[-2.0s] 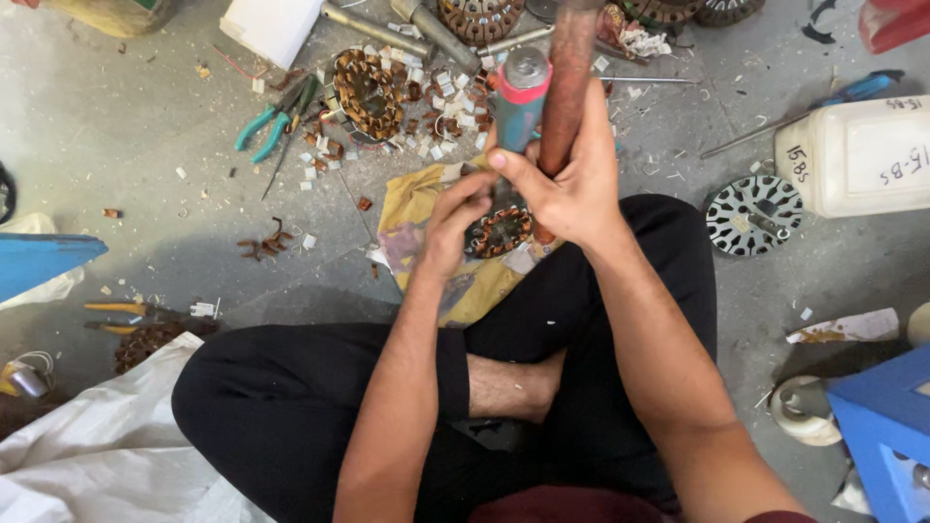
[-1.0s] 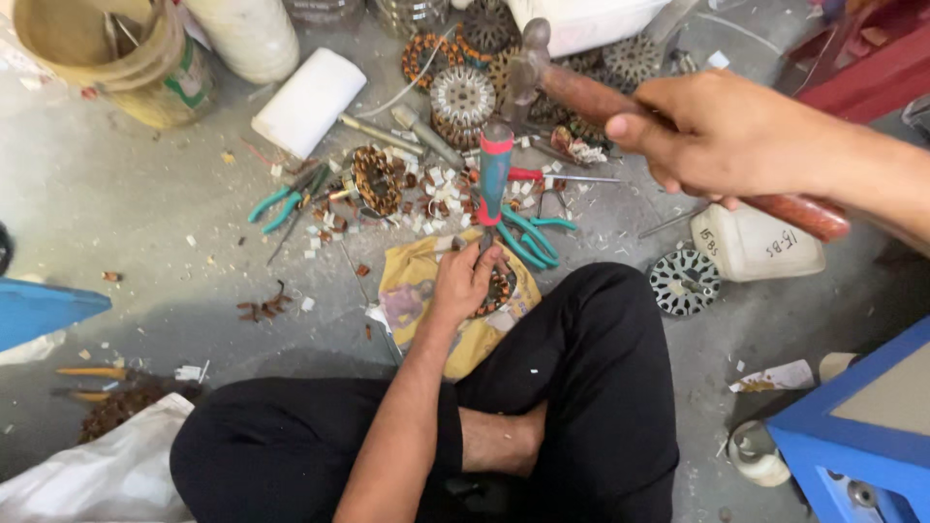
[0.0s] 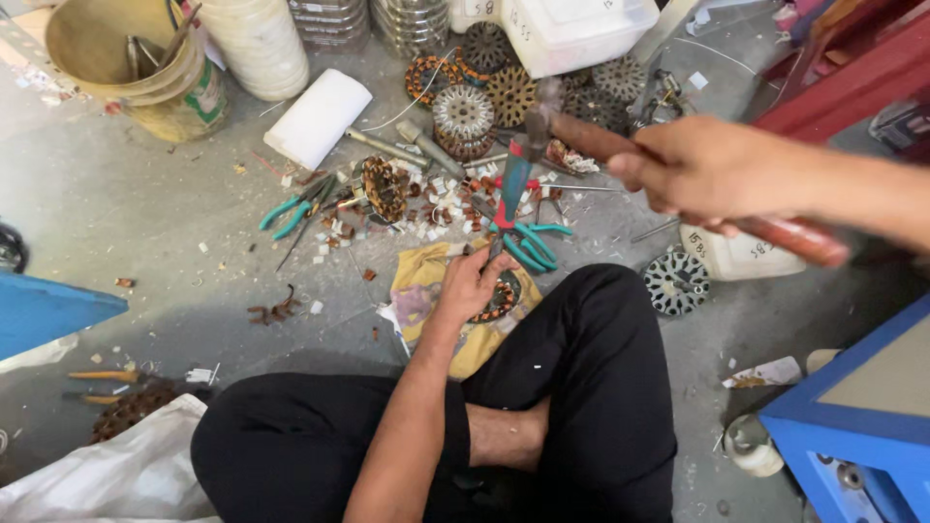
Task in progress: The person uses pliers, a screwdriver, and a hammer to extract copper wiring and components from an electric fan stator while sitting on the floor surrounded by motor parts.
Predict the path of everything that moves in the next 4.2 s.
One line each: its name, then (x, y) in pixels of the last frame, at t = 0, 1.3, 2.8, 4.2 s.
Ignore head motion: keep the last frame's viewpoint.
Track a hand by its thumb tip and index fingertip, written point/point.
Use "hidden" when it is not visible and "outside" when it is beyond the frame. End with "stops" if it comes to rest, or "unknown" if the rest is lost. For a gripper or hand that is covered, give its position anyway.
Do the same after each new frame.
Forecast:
fan stator with copper coils: (496, 298) (483, 316) (492, 298) (496, 301)
wooden-handled hammer: (668, 177) (502, 214) (568, 198) (572, 191)
teal and red handled screwdriver: (510, 203) (473, 239) (535, 212) (527, 230)
left hand: (511, 255)/(515, 256) (475, 294)/(489, 286) (468, 278)/(482, 271) (471, 273)/(480, 271)
right hand: (638, 147)/(652, 167) (473, 260)/(491, 225) (518, 227)/(545, 198) (569, 217)/(580, 200)

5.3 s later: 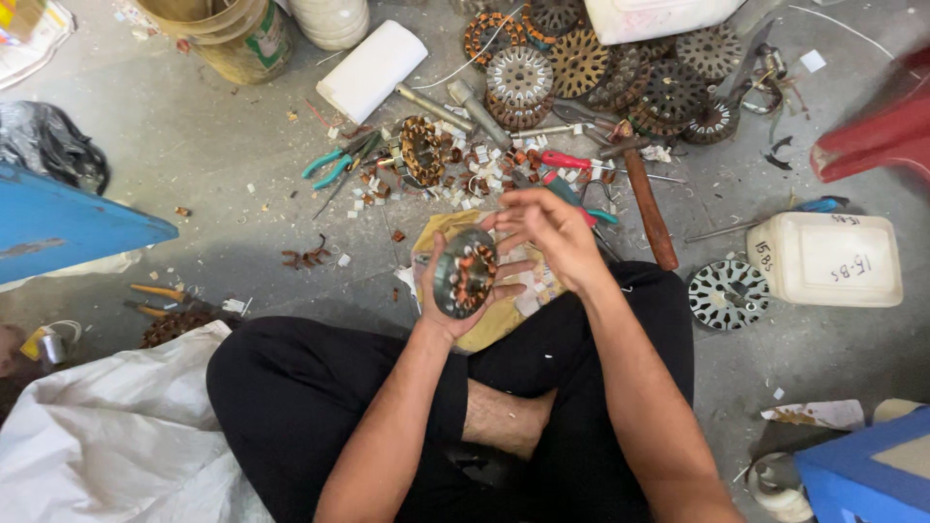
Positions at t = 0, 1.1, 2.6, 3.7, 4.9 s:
fan stator with copper coils: (465, 272) (401, 225) (406, 224) (398, 203) (417, 203)
teal-handled cutting pliers: hidden (560, 185) (501, 227) stops
left hand: (432, 231)/(491, 224) (367, 219)/(401, 186) (377, 212)/(408, 187) (341, 214)/(406, 164) (356, 216)/(439, 168)
right hand: (520, 225)/(511, 210) (566, 188)/(559, 183) (551, 208)/(570, 199) (452, 286)/(439, 304) (468, 281)/(446, 312)

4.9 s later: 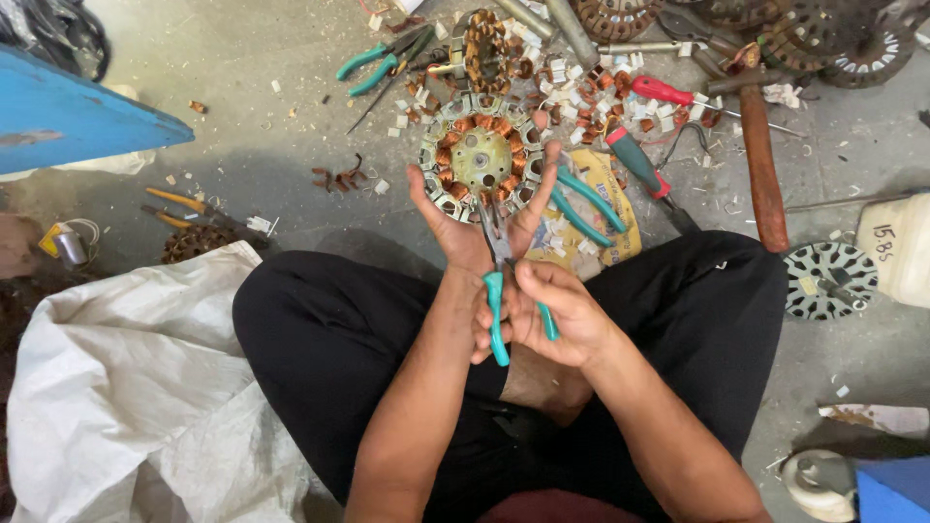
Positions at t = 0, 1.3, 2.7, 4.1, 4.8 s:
fan stator with copper coils: (481, 157) (472, 153) (454, 185) (443, 185) (443, 211)
teal-handled needle-nose pliers: (504, 269) (547, 254) (491, 279) (491, 313) (483, 304)
left hand: (404, 164)/(515, 113) (396, 151)/(494, 113) (382, 184)/(475, 119) (434, 152)/(466, 117) (449, 174)/(468, 158)
right hand: (530, 265)/(498, 298) (547, 267)/(532, 289) (500, 275)/(497, 315) (510, 294)/(504, 346) (499, 295)/(495, 343)

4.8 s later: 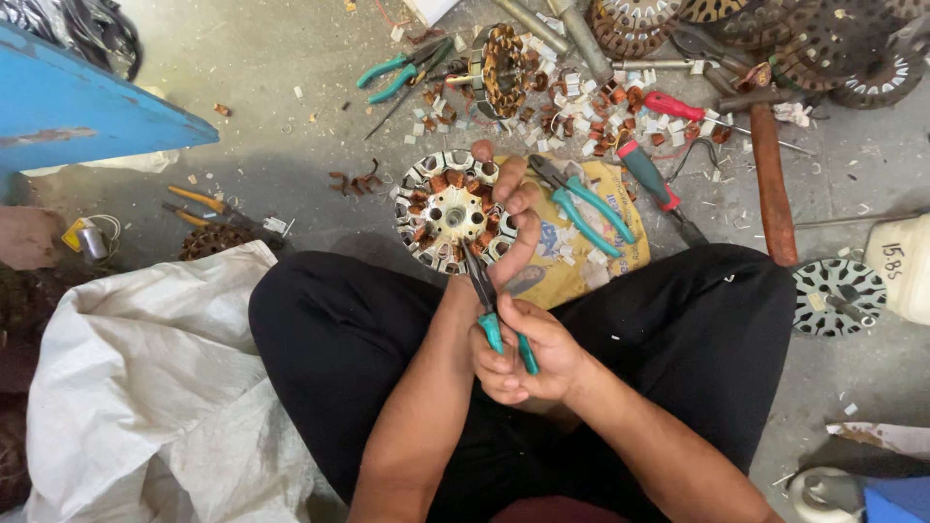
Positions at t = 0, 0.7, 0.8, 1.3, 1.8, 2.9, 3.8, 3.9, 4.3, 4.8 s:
fan stator with copper coils: (455, 212) (469, 195) (470, 194) (479, 198) (449, 202) (474, 201) (446, 204) (455, 210) (466, 206) (479, 202)
teal-handled needle-nose pliers: (491, 305) (521, 283) (525, 276) (503, 294) (496, 300) (510, 284) (493, 309) (493, 307) (503, 293) (529, 276)
left hand: (462, 176)/(481, 161) (459, 161)/(490, 132) (471, 158)/(500, 131) (482, 167)/(520, 149) (456, 173)/(487, 141) (474, 158)/(523, 159) (453, 173)/(465, 143) (463, 178)/(477, 150) (459, 163)/(486, 138) (460, 158)/(508, 146)
right hand: (506, 297)/(502, 344) (527, 285)/(520, 315) (525, 283)/(523, 311) (520, 287)/(512, 329) (517, 285)/(499, 325) (529, 278)/(527, 317) (512, 295)/(495, 336) (512, 291)/(503, 332) (505, 300)/(500, 329) (530, 284)/(528, 310)

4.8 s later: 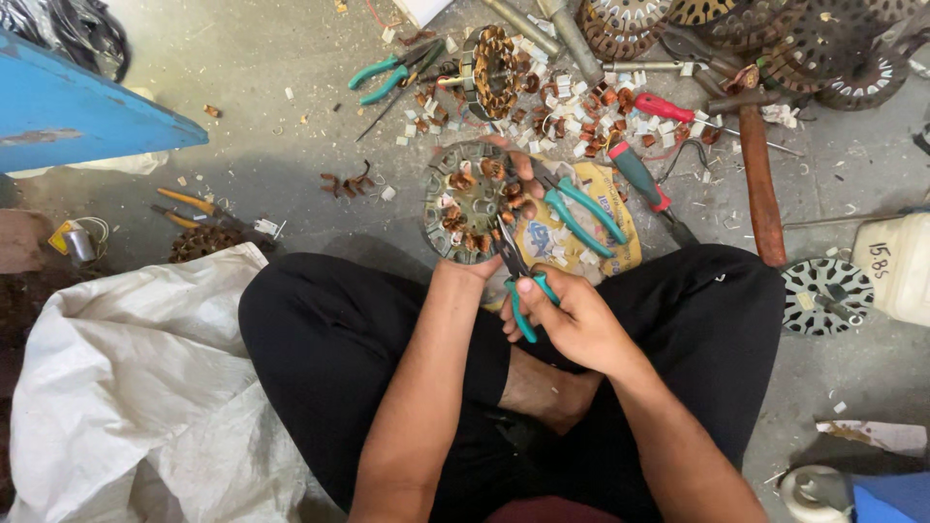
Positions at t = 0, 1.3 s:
teal-handled needle-nose pliers: (522, 276) (504, 287)
left hand: (450, 158)/(499, 145) (453, 160)/(476, 131)
right hand: (523, 285)/(521, 311) (511, 293)/(502, 317)

